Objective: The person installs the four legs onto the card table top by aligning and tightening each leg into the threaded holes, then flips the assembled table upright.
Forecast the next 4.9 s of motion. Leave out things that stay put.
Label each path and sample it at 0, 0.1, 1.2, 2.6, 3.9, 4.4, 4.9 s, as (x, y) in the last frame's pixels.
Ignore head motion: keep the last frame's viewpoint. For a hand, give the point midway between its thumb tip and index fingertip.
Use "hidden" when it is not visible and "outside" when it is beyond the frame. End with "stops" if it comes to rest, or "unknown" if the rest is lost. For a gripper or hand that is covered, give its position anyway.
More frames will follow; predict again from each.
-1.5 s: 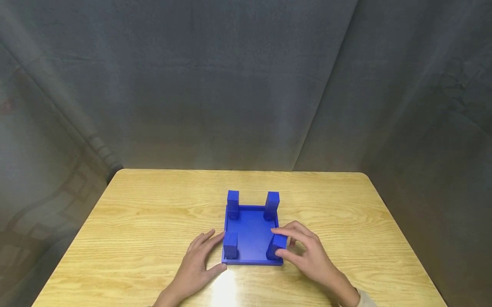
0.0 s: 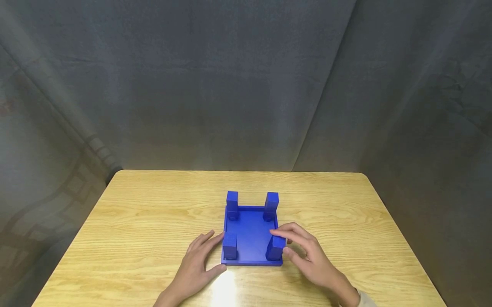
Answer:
right hand: (279, 243) (279, 244) (280, 240) (280, 243) (283, 249) (277, 250) (275, 252)

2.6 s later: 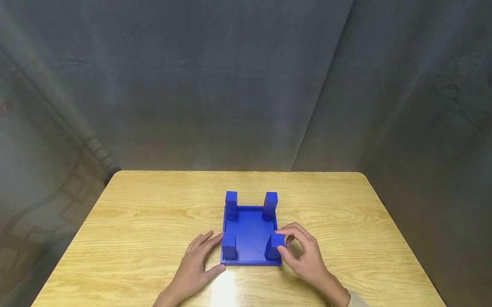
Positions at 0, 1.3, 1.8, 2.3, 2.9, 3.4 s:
blue table leg: (274, 246) (274, 247) (274, 247) (274, 247) (277, 236) (279, 227)
right hand: (279, 243) (282, 249) (277, 250) (274, 252) (279, 249) (283, 248)

